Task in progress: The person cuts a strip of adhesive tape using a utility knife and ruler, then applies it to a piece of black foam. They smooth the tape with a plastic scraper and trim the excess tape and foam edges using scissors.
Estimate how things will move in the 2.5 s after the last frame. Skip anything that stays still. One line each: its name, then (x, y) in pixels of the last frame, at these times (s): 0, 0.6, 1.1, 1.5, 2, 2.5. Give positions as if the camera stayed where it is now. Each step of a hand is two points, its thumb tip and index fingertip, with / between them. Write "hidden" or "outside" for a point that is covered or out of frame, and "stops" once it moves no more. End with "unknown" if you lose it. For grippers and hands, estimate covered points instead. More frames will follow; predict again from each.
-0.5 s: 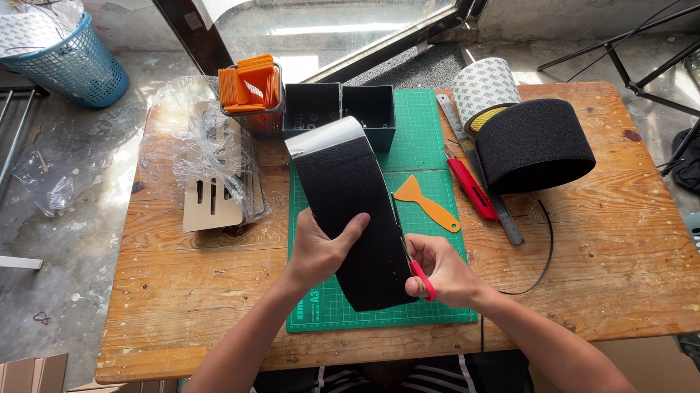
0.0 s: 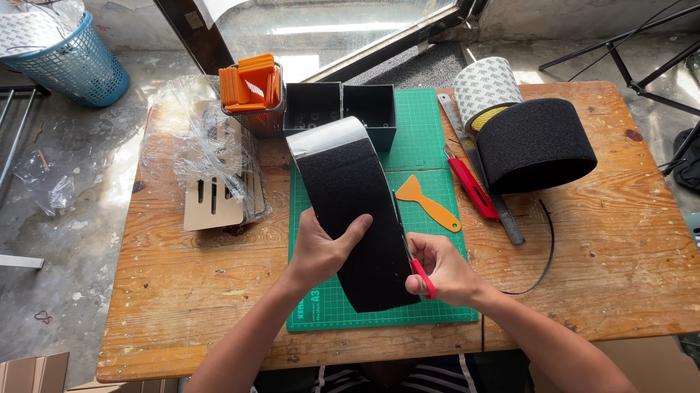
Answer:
black foam strip with white adhesive tape: (351, 215) (355, 218) (358, 221) (360, 223) (362, 225) (365, 228)
left hand: (376, 209)/(353, 227) (378, 213)/(354, 229) (381, 218)/(356, 234) (385, 218)/(359, 236) (387, 221)/(360, 239) (388, 227)/(362, 242)

